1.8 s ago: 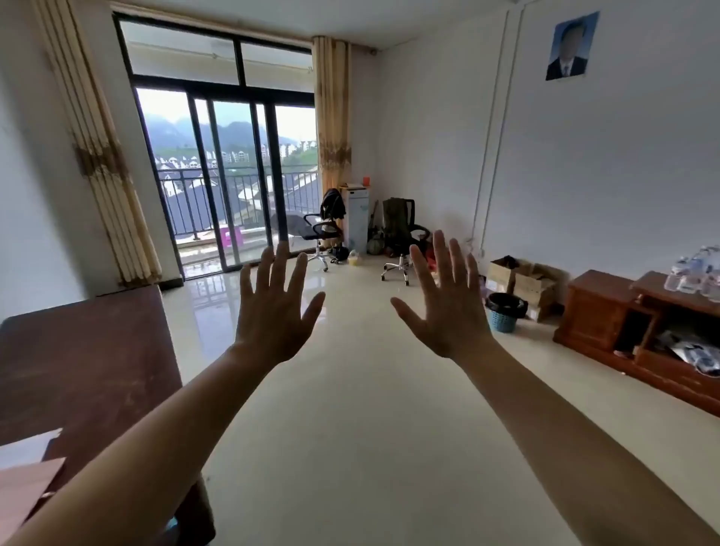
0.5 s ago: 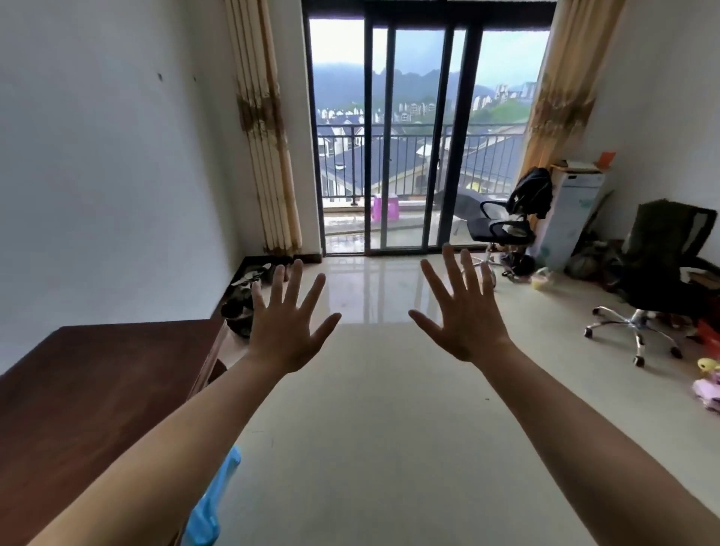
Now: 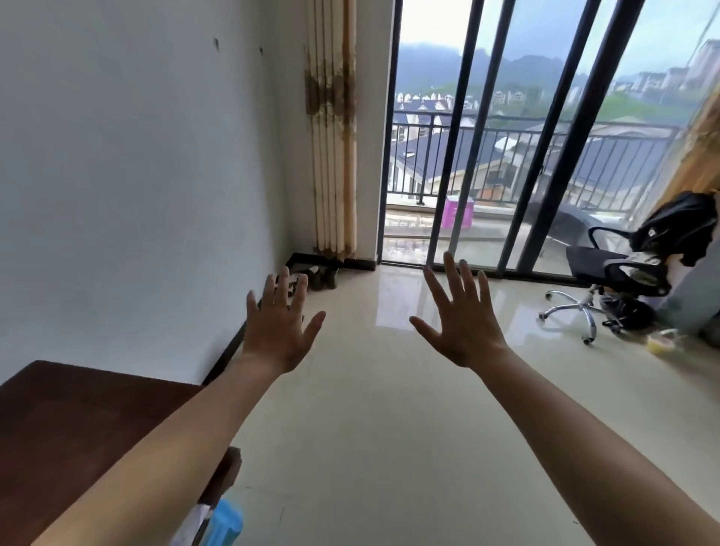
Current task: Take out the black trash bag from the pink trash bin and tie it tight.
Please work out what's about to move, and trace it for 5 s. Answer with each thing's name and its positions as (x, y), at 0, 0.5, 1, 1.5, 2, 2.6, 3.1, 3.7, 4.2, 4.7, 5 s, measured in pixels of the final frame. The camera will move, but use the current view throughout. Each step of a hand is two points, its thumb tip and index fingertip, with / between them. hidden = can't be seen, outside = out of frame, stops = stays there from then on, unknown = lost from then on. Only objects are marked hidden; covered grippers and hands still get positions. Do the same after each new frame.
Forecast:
black plastic trash bag: (275, 329) (275, 329) (275, 329) (275, 329) (275, 329) (276, 329) (270, 310) (273, 304) (272, 287) (259, 240) (249, 218)
left hand: (321, 311)/(299, 278) (315, 234)/(300, 220) (265, 221)/(249, 216) (247, 210)/(235, 211) (254, 265)/(252, 278) (273, 346)/(279, 346) (262, 330)/(268, 330) (261, 310)/(263, 310) (261, 294)/(264, 295) (240, 246)/(243, 247) (231, 216)/(212, 215)
right hand: (414, 317)/(430, 267) (375, 233)/(381, 207) (307, 216)/(307, 198) (278, 205)/(276, 193) (276, 248)/(272, 245) (292, 313)/(297, 320) (282, 295)/(284, 300) (285, 302)/(290, 305) (274, 280)/(281, 285) (259, 226)/(258, 230) (251, 204)/(252, 208)

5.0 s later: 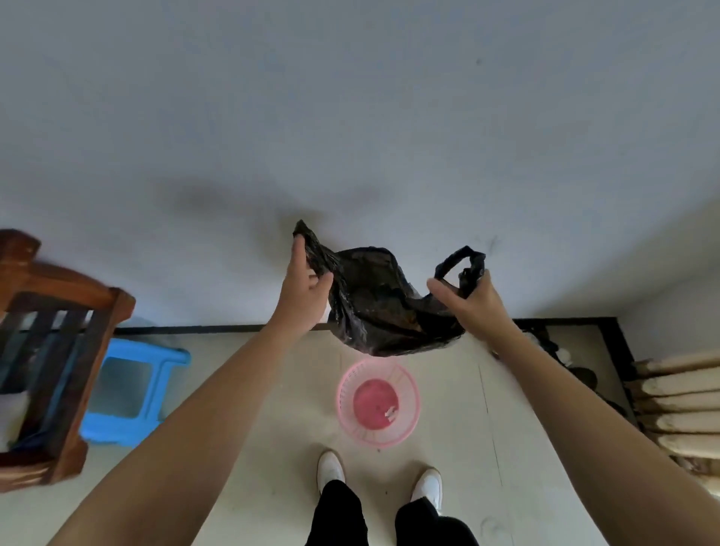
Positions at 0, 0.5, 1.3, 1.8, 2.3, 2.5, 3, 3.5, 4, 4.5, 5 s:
black plastic trash bag: (385, 304) (358, 302) (326, 370) (322, 344) (327, 374) (332, 386) outside outside outside outside (314, 535)
left hand: (333, 272)/(304, 234) (329, 197)/(343, 194) (250, 255)/(259, 278) (302, 338)/(295, 345) (313, 355)/(316, 329) (265, 304)/(250, 323) (400, 387)/(377, 435) (374, 399)/(360, 418) outside/(358, 503) (342, 461)/(353, 512) (289, 394)/(310, 411)
right hand: (430, 283)/(454, 278) (362, 340)/(390, 265) (350, 299)/(342, 309) (401, 238)/(378, 250) (370, 313)/(379, 297) (413, 347)/(410, 332) (474, 481)/(457, 497) outside/(442, 506) (427, 494)/(421, 510) (416, 482)/(413, 424) (367, 483)/(362, 475)

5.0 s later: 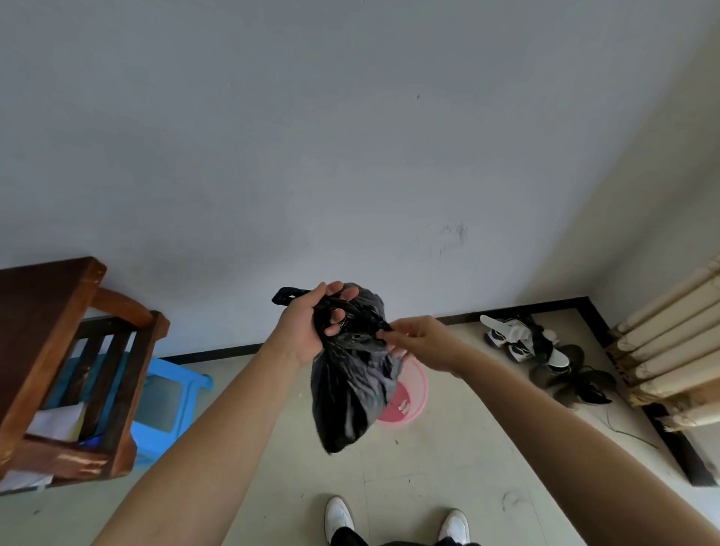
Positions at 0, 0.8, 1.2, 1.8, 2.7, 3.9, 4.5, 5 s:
black plastic trash bag: (352, 374) (363, 373) (382, 358) (373, 336) (391, 363) (391, 338) (384, 345) (400, 372)
left hand: (327, 287)/(341, 292) (332, 272)/(342, 302) (325, 267)/(322, 292) (256, 294)/(270, 303) (321, 317)/(314, 312) (343, 285)/(358, 300) (341, 277)/(345, 283) (340, 273)/(344, 284)
right hand: (382, 336)/(379, 340) (377, 327)/(379, 325) (391, 300)/(379, 323) (461, 278)/(457, 297) (400, 243)/(389, 262) (406, 278)/(419, 297) (410, 290)/(410, 308) (386, 310)/(395, 318)

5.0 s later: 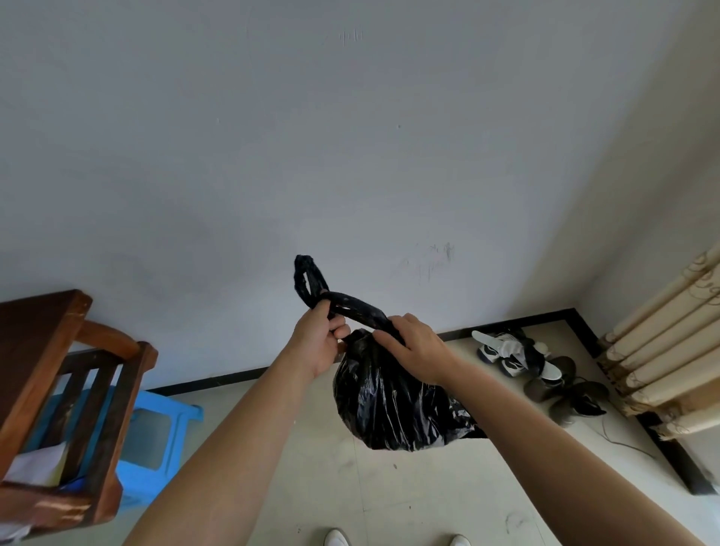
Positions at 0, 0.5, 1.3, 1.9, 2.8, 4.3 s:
black plastic trash bag: (394, 396) (385, 388) (393, 413) (371, 350) (368, 390) (362, 381)
left hand: (331, 298)/(334, 309) (370, 322)/(367, 330) (356, 330)/(375, 337) (352, 326)/(337, 333) (340, 325)/(334, 322) (324, 318)/(318, 313)
right hand: (377, 334)/(386, 341) (378, 331)/(383, 337) (394, 288)/(386, 304) (396, 345)/(390, 356) (369, 349)/(356, 340) (377, 332)/(378, 334)

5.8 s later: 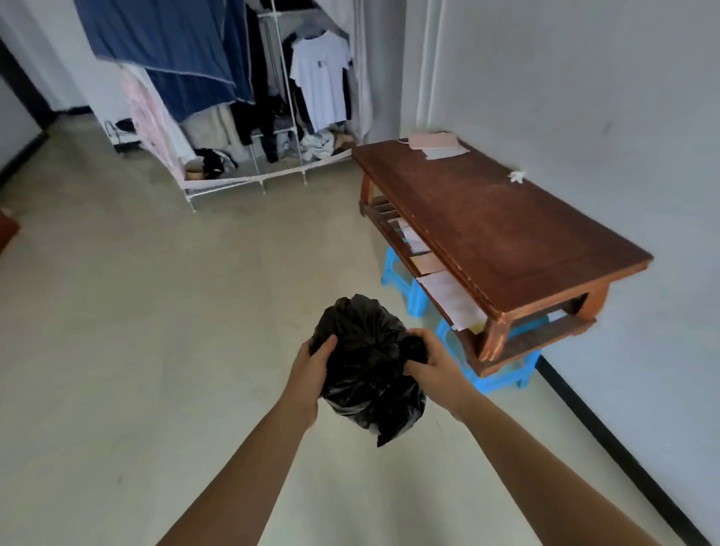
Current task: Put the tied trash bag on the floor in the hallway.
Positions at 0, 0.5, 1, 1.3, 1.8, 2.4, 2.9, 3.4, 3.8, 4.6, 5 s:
black plastic trash bag: (369, 367) (271, 253) (173, 196) (123, 163) (105, 138) (48, 118) (34, 97) (4, 88) outside outside outside
left hand: (337, 335)/(335, 333) (243, 216)/(234, 213) (135, 164)/(131, 163) (85, 130)/(81, 129) (75, 109)/(73, 107) (19, 94)/(16, 93) (3, 74)/(4, 71) outside outside outside outside
right hand: (406, 369)/(400, 341) (282, 223)/(280, 208) (176, 159)/(170, 148) (122, 128)/(117, 119) (102, 106)/(98, 97) (48, 88)/(41, 83) (39, 74)/(32, 68) (9, 66)/(3, 62) outside outside outside

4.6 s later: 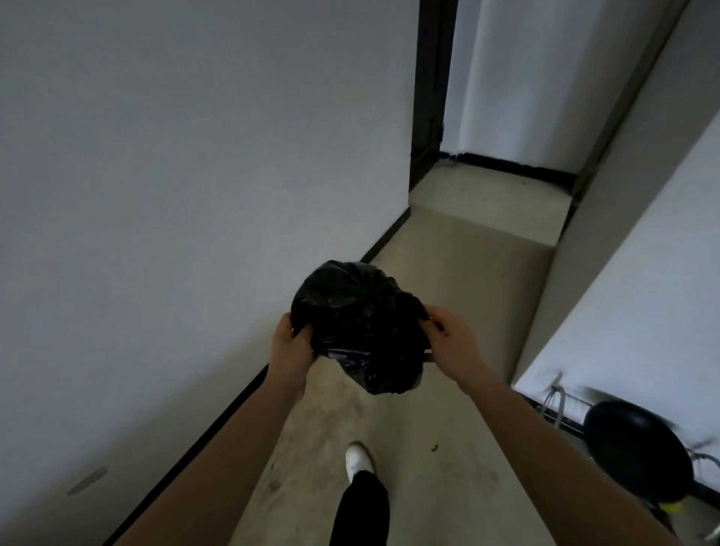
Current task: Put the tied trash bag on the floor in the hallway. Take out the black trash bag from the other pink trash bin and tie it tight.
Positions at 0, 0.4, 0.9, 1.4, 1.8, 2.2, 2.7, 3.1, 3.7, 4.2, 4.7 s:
black plastic trash bag: (362, 325) (370, 229) (374, 232) (365, 278) (360, 285) (364, 286) (364, 286) (364, 286) hidden hidden hidden
left hand: (313, 322)/(316, 311) (334, 206)/(328, 203) (351, 197)/(354, 202) (350, 253)/(353, 254) (351, 265)/(353, 267) (348, 244)/(348, 250) (393, 128)/(389, 124) (444, 101)/(448, 90) (574, 183)/(615, 172) outside unknown
right hand: (421, 317)/(405, 311) (405, 200)/(398, 197) (395, 195)/(393, 194) (378, 247)/(379, 250) (373, 269)/(371, 269) (384, 246)/(384, 248) (431, 140)/(442, 134) (488, 111)/(512, 102) (616, 275)/(689, 282) outside unknown

